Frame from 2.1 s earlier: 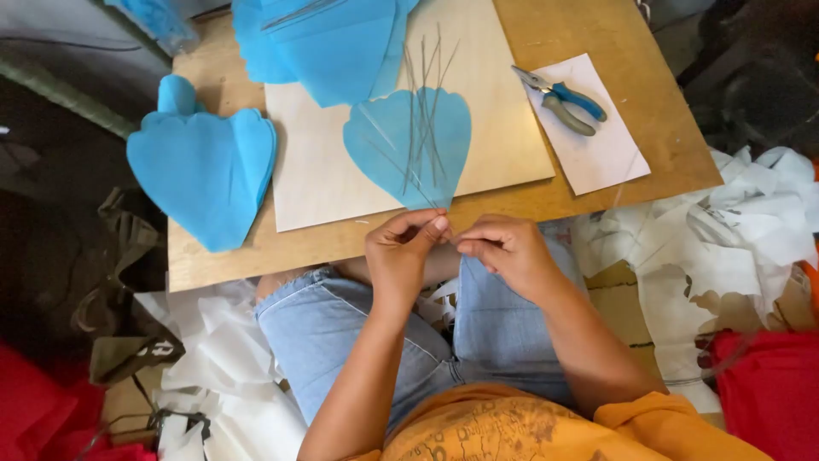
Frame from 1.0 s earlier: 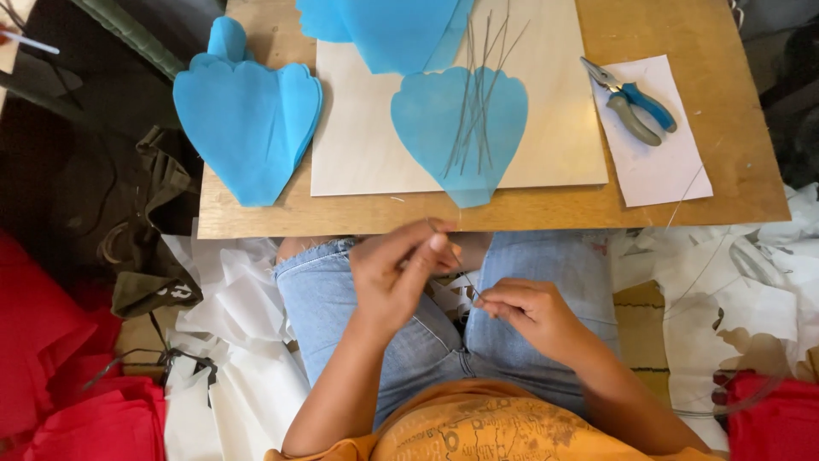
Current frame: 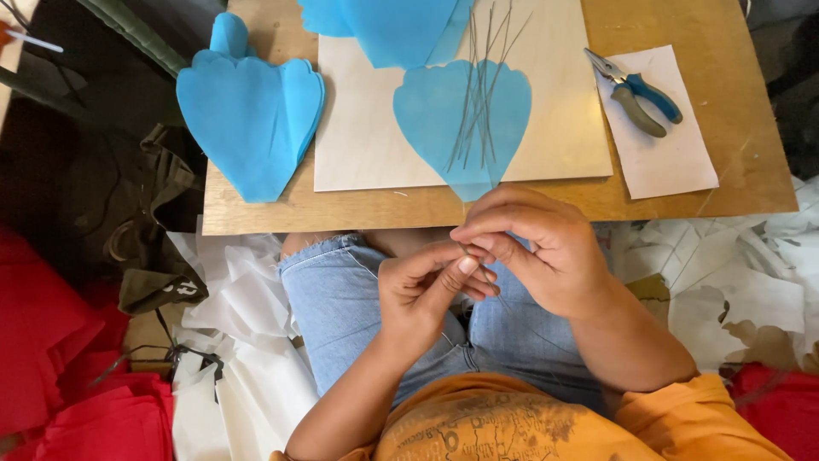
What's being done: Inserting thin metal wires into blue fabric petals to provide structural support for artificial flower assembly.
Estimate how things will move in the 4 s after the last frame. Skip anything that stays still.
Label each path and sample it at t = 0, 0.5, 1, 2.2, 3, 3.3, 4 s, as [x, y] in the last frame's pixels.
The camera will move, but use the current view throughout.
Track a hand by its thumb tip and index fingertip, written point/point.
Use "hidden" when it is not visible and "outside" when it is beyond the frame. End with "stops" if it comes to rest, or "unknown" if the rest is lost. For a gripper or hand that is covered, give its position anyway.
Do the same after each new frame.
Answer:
pair of thin metal wire strands: [466, 254] [469, 249] [454, 205] [440, 192] [457, 185] [452, 182] [424, 195]
left hand: [470, 259]/[483, 249] [464, 246]/[479, 240] [456, 207]/[457, 198] [440, 187]/[437, 179] [496, 240]/[489, 231] [493, 235]/[487, 229] [480, 230]/[471, 227]
right hand: [475, 231]/[460, 238] [483, 212]/[465, 200] [437, 190]/[437, 190] [468, 217]/[462, 212] [472, 198]/[463, 194] [470, 189]/[460, 186] [521, 258]/[513, 253]

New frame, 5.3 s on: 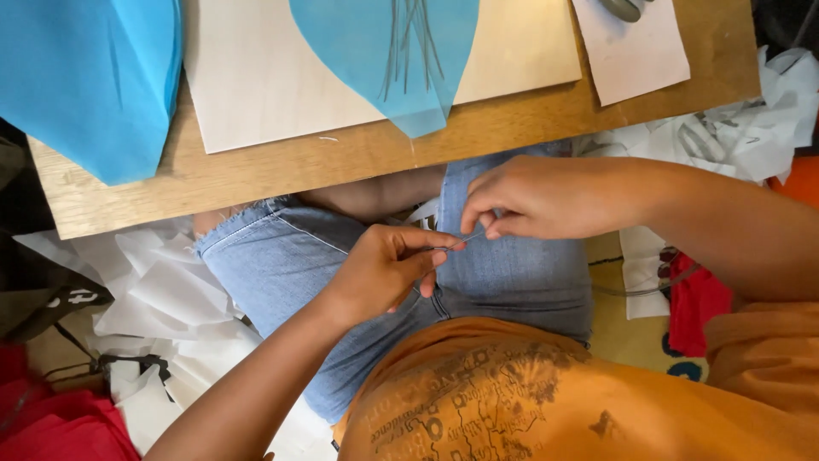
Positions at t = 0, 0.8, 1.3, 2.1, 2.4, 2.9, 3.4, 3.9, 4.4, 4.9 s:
blue and grey needle-nose pliers: [619, 6] hidden hidden [576, 336] [541, 308] [510, 269] [508, 279] [504, 282] [516, 288] [510, 285]
pair of thin metal wire strands: [416, 251] [430, 268] [424, 266] [421, 261] [425, 251] [436, 270] [358, 318] [352, 324] [357, 328] [363, 334]
left hand: [436, 256]/[455, 244] [458, 274]/[480, 258] [448, 268]/[470, 252] [457, 265]/[478, 256] [455, 253]/[475, 243] [468, 271]/[487, 255] [467, 277]/[489, 261] [451, 284]/[477, 272] [457, 302]/[482, 279] [465, 317]/[488, 280]

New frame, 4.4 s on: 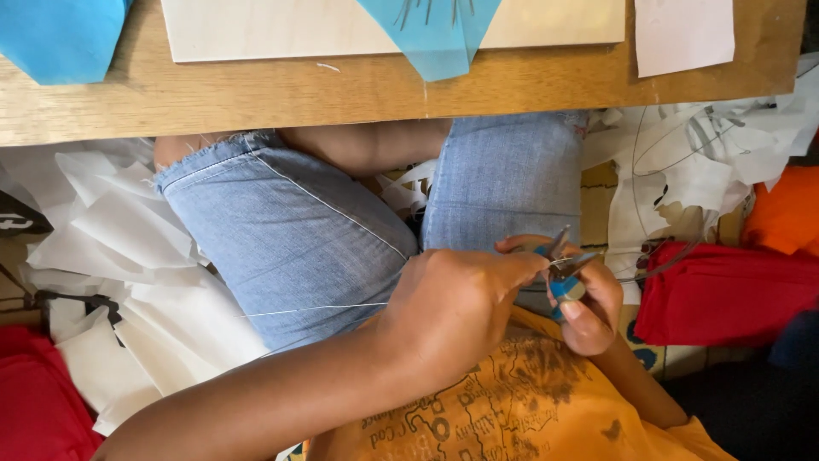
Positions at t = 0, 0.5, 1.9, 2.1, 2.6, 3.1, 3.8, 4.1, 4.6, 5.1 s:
blue and grey needle-nose pliers: [558, 273] [564, 272] [564, 272] [567, 269] [564, 269] [554, 254] [549, 184] [476, 205] [474, 209] outside
pair of thin metal wire strands: [384, 303] [392, 311] [389, 318] [388, 317] [391, 318] [387, 303] [344, 259] [319, 182] [316, 127] outside
left hand: [506, 285]/[537, 263] [514, 303]/[548, 265] [518, 303]/[543, 264] [514, 302]/[542, 259] [514, 300]/[542, 257] [504, 276]/[530, 230] [480, 207]/[492, 199] [471, 140]/[485, 140] [439, 157]/[436, 147] [423, 207]/[459, 161]
right hand: [565, 301]/[542, 271] [563, 304]/[539, 270] [569, 311]/[559, 285] [572, 303]/[561, 289] [563, 298]/[549, 276] [518, 276]/[528, 228] [509, 213]/[517, 195] [456, 233]/[458, 208] [459, 240]/[477, 217] outside

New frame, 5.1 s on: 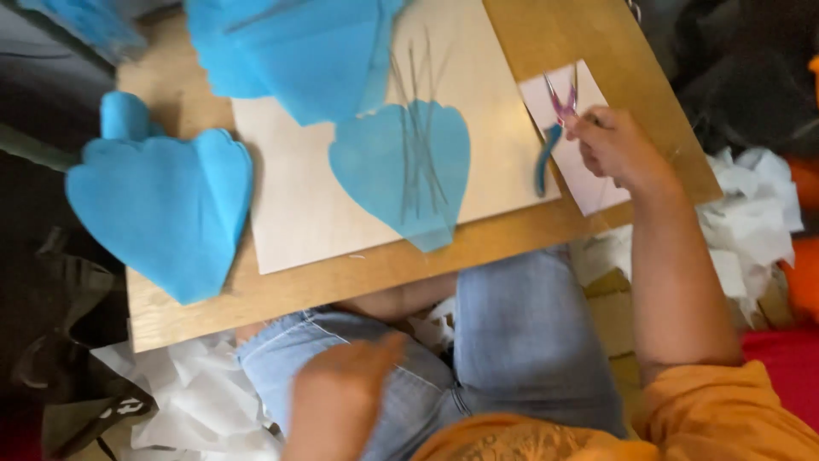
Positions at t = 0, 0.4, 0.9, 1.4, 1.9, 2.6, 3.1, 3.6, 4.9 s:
pair of thin metal wire strands: [365, 253] [403, 186] hidden hidden hidden hidden hidden hidden hidden
bunch of cut thin metal wires: [420, 134] [420, 134] [417, 132] [438, 114] [535, 123] [460, 111] outside outside [383, 6]
left hand: [384, 366]/[399, 334] [443, 250]/[455, 240] [403, 221]/[382, 177] [406, 232]/[372, 186] [401, 238]/[367, 197] [404, 246]/[371, 200] [417, 114]/[418, 98] [400, 93]/[402, 82] [391, 85]/[388, 81]
right hand: [571, 123]/[577, 136] [551, 125]/[568, 111] [403, 139]/[430, 127] [445, 128]/[453, 124] [529, 15]/[529, 54] [414, 42]/[416, 123] outside/[400, 70] [401, 65]/[400, 60] [403, 72]/[405, 55]

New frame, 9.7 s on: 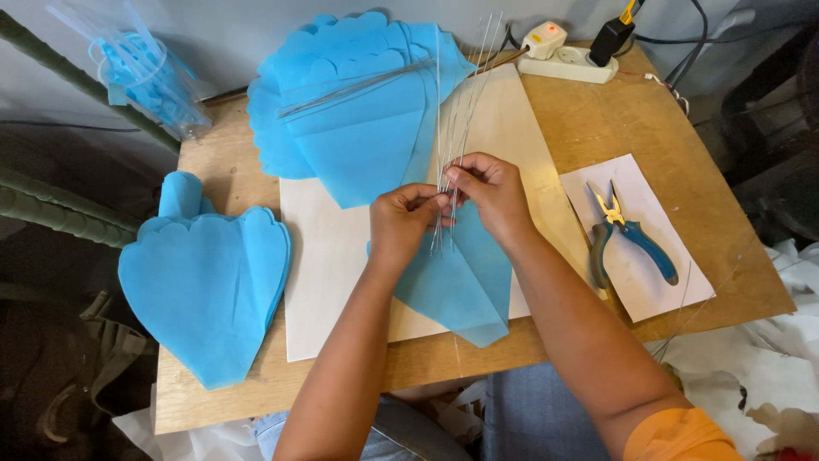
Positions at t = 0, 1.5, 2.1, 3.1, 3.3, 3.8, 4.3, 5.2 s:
bunch of cut thin metal wires: [453, 141] [452, 141] [454, 141] [460, 143] [459, 144] [456, 150] [435, 140] [338, 100]
left hand: [444, 200]/[446, 196] [442, 198]/[442, 194] [446, 201]/[446, 198] [449, 204]/[449, 200] [449, 204]/[448, 201] [454, 200]/[451, 194] [369, 162]/[386, 158] [367, 173]/[347, 175]
right hand: [452, 172]/[451, 173] [455, 171]/[455, 170] [448, 172]/[450, 170] [452, 176]/[449, 175] [451, 177]/[449, 175] [448, 160]/[445, 171] [429, 150]/[425, 164] [367, 103]/[354, 78]

